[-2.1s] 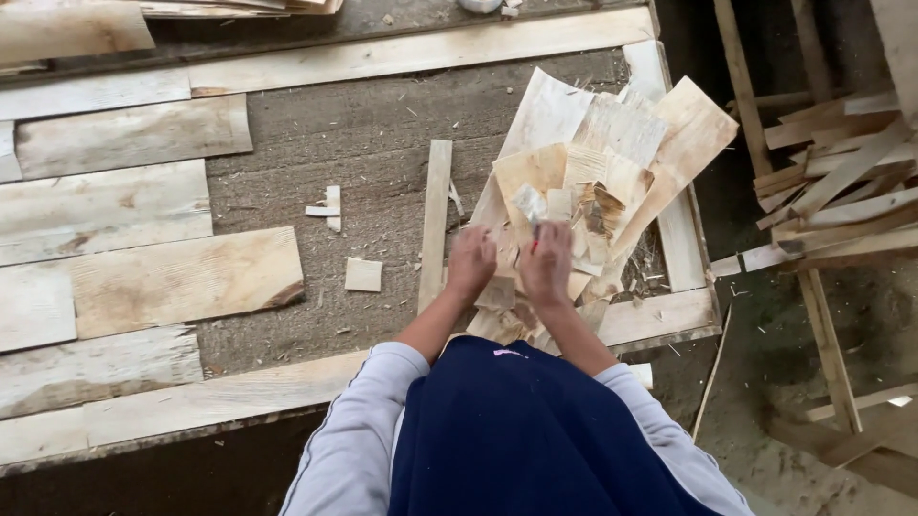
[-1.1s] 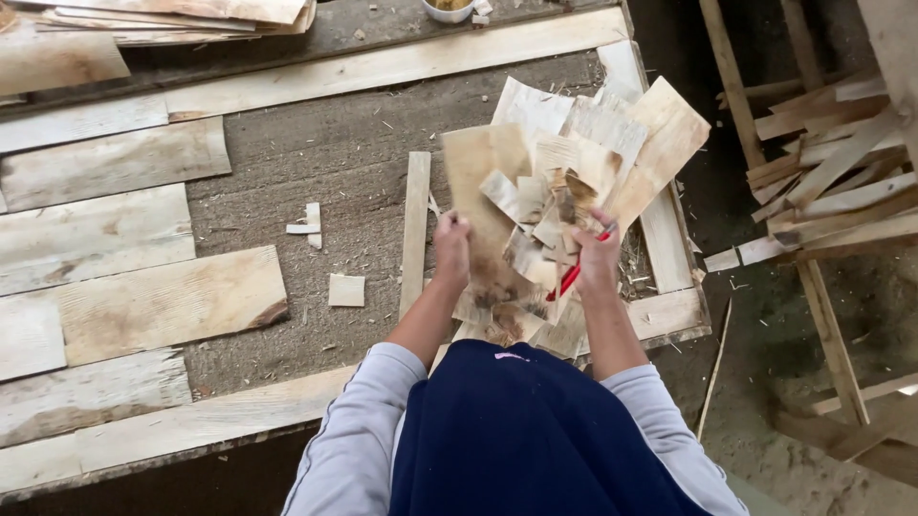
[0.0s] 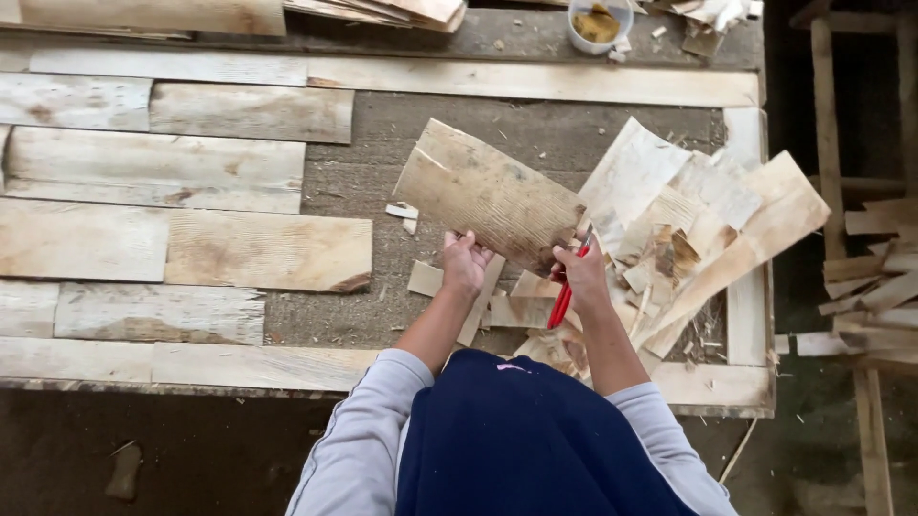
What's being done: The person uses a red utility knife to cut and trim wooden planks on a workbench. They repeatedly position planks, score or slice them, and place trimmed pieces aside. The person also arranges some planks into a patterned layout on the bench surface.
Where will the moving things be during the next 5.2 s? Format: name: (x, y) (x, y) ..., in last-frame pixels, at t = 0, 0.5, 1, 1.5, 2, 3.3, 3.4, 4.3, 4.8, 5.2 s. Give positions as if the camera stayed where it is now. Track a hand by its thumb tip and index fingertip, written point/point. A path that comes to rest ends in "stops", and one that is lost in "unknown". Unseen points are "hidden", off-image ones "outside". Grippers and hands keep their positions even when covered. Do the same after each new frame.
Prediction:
red utility knife: (569, 281) (519, 233) (510, 212) (484, 223) (465, 221) (458, 221) (458, 221) (461, 219) (464, 204) (430, 181)
short wide veneer plank with dark stained end: (491, 196) (439, 168) (438, 132) (396, 164) (376, 175) (370, 175) (370, 175) (371, 176) (369, 173) (363, 174)
small white veneer sliver: (402, 211) (397, 208) (393, 205) (474, 260) stops
small pale veneer scrap: (410, 222) (410, 222) (410, 201) (493, 279) stops
left hand: (471, 231)/(466, 223) (399, 222)/(394, 212) (434, 223)/(409, 199) (406, 217)/(414, 210) (402, 218)/(387, 191) (401, 215)/(384, 190) (402, 215)/(384, 190) (403, 213)/(384, 190) (392, 178)/(369, 156) (393, 180)/(367, 159)
right hand: (557, 247)/(572, 233) (508, 198)/(522, 187) (503, 176)/(520, 165) (470, 192)/(483, 181) (448, 193)/(461, 179) (440, 196)/(452, 185) (439, 195)/(451, 184) (438, 199)/(454, 183) (453, 183)/(468, 170) (413, 152)/(425, 149)

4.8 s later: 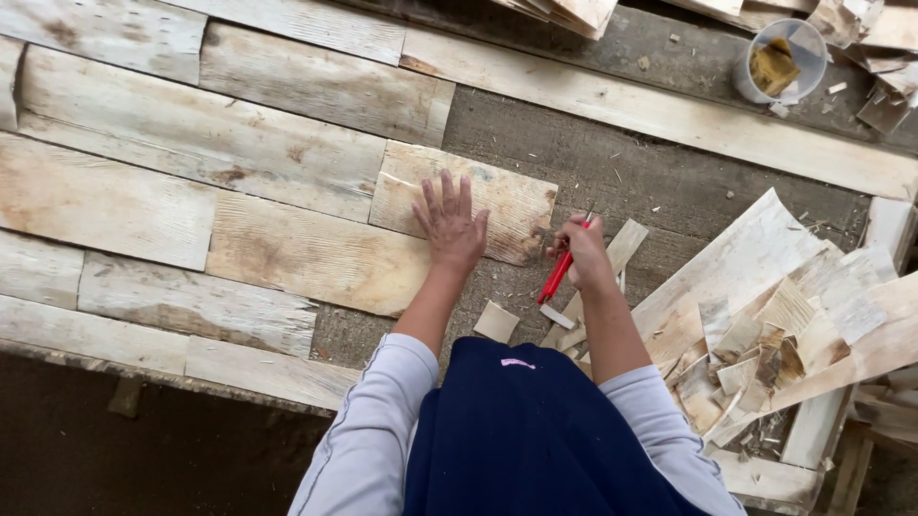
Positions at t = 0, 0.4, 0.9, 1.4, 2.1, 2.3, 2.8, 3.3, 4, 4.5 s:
red utility knife: (565, 259) (539, 235) (512, 194) (482, 165) (516, 169) (540, 177) (554, 207) (563, 218) (578, 314) (657, 387)
small square veneer offcut: (496, 322) (496, 322) (496, 322) (496, 322) (496, 322) (496, 322) (496, 322) (496, 322) (507, 314) (602, 329)
left hand: (487, 211)/(465, 179) (487, 213)/(460, 180) (488, 215)/(458, 180) (487, 215)/(461, 185) (492, 214)/(460, 178) (494, 213)/(461, 179) (493, 216)/(456, 175) (495, 217)/(466, 180) (511, 328)/(511, 314) (598, 336)/(608, 321)
right hand: (559, 235)/(577, 219) (530, 201)/(537, 191) (444, 172)/(450, 164) (435, 158)/(433, 152) (464, 163)/(466, 161) (492, 169)/(493, 173) (536, 213)/(557, 195) (543, 220)/(565, 204) (565, 321)/(572, 320) (635, 371)/(640, 353)

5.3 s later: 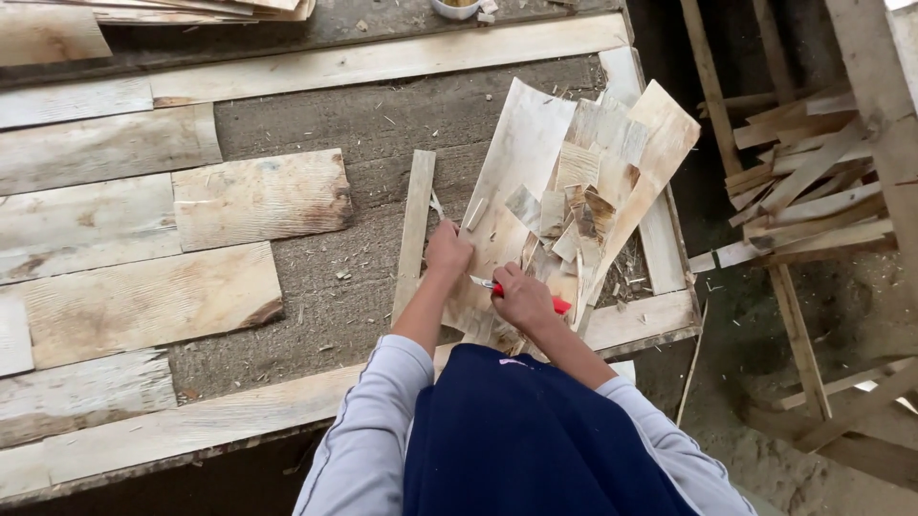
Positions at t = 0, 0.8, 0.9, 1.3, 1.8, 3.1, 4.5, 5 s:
red utility knife: (518, 294) (524, 231) (550, 221) (526, 273) (504, 277) (427, 321) (407, 271) (396, 272)
long pale veneer plank: (499, 208) (537, 139) (541, 130) (488, 162) (399, 225) (250, 361) (293, 339) (294, 341)
left hand: (472, 245)/(459, 235) (506, 252)/(504, 224) (517, 270)/(525, 248) (425, 212)/(418, 194) (353, 215)/(356, 221) (272, 273)/(270, 292) (387, 324)/(390, 281) (392, 328)/(393, 283)
right hand: (493, 292)/(499, 287) (488, 228)/(503, 205) (521, 219)/(526, 226) (501, 252)/(514, 252) (521, 225)/(511, 219) (381, 317)/(415, 294) (398, 285)/(412, 276) (388, 284)/(404, 276)

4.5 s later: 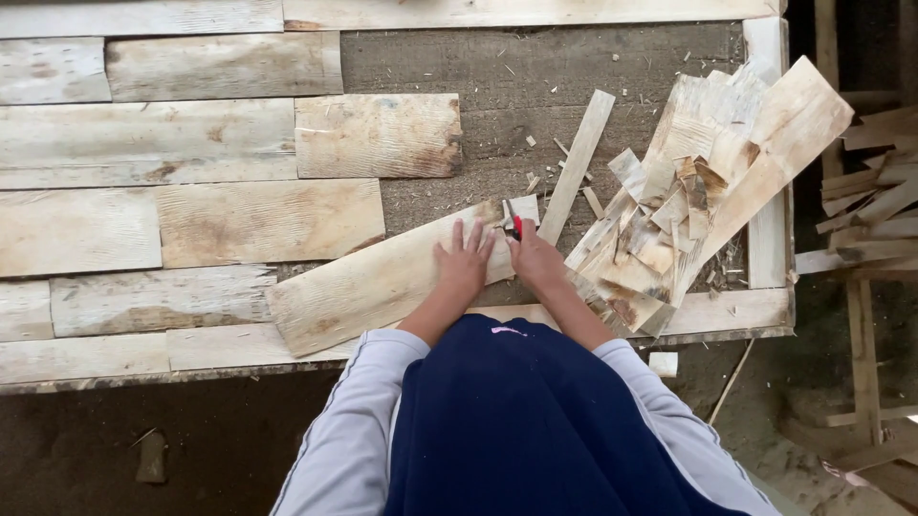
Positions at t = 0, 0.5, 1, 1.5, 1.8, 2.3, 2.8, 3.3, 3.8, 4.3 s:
red utility knife: (516, 226) (505, 226) (508, 238) (519, 260) (519, 246) (513, 248) (508, 233) (504, 230) (511, 248) (518, 243)
right hand: (507, 238)/(519, 232) (496, 237)/(510, 230) (512, 257)/(516, 250) (518, 278)/(525, 270) (514, 262)/(522, 252) (509, 263)/(517, 256) (508, 248)/(515, 245) (509, 246)/(513, 239) (519, 271)/(521, 262) (516, 259)/(522, 253)

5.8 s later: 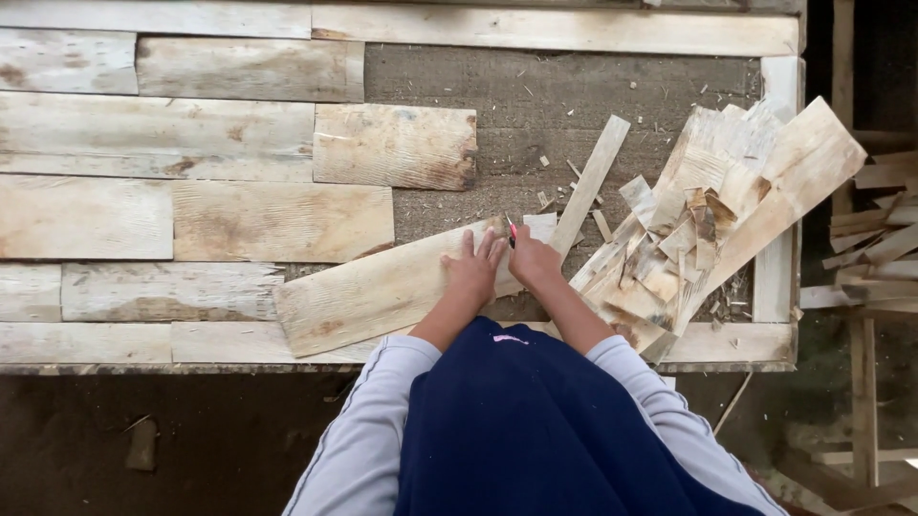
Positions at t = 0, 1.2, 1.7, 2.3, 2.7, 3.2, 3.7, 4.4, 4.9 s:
red utility knife: (512, 235) (513, 272) (517, 259) (518, 261) (517, 259) (532, 269) (518, 274) (571, 265) (563, 279)
long pale veneer plank: (396, 288) (394, 288) (396, 288) (395, 288) (396, 289) (399, 290) (396, 291) (430, 196) (445, 154)
left hand: (483, 293)/(501, 245) (481, 284)/(498, 243) (483, 287)/(500, 244) (483, 290)/(501, 245) (481, 290)/(501, 245) (483, 283)/(493, 239) (484, 269)/(476, 223) (495, 245)/(494, 244) (452, 217)/(430, 212)
right hand: (513, 249)/(520, 243) (516, 289)/(520, 283) (520, 280)/(525, 271) (521, 277)/(527, 270) (523, 279)/(526, 273) (530, 287)/(538, 277) (503, 265)/(515, 259) (563, 244)/(573, 243) (548, 264)/(563, 260)

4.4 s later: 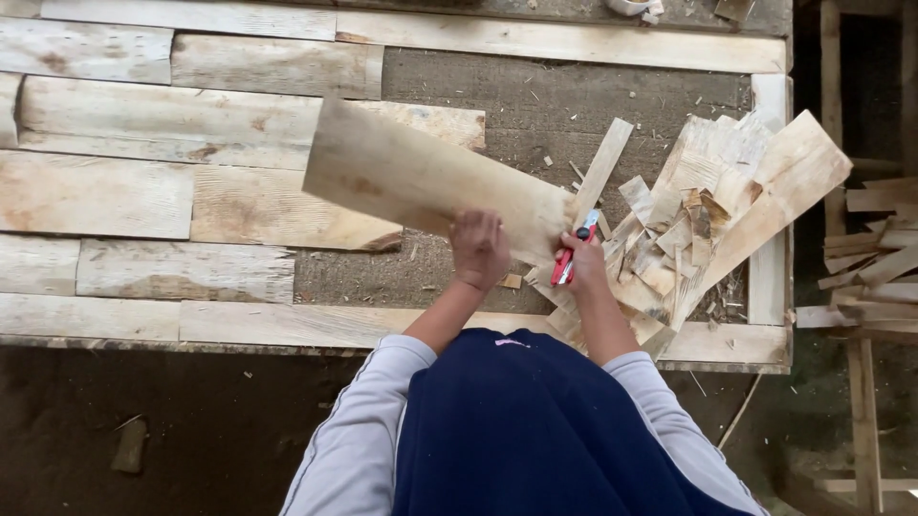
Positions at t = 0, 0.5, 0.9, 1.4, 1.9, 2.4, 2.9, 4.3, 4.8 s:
red utility knife: (571, 254) (563, 264) (595, 239) (543, 273) (535, 267) (577, 250) (536, 296) (515, 319) (518, 318)
long pale veneer plank: (438, 182) (454, 142) (478, 189) (413, 262) (404, 257) (401, 262) (400, 262) (406, 260) (408, 260)
narrow straight wooden strip: (591, 191) (591, 191) (591, 191) (591, 191) (591, 191) (585, 195) (510, 228) (500, 251) (500, 250)
left hand: (498, 230)/(497, 229) (459, 201)/(438, 197) (428, 187)/(435, 194) (435, 212)/(421, 211) (491, 261)/(478, 222) (479, 272)/(479, 236) (482, 270)/(480, 235) (494, 270)/(488, 226) (496, 270)/(488, 226)
right hand: (563, 233)/(573, 233) (548, 250)/(563, 246) (596, 205)/(602, 207) (529, 250)/(541, 252) (520, 256)/(528, 251) (557, 245)/(575, 243) (506, 303)/(529, 288) (498, 326)/(520, 297) (503, 331)/(524, 295)

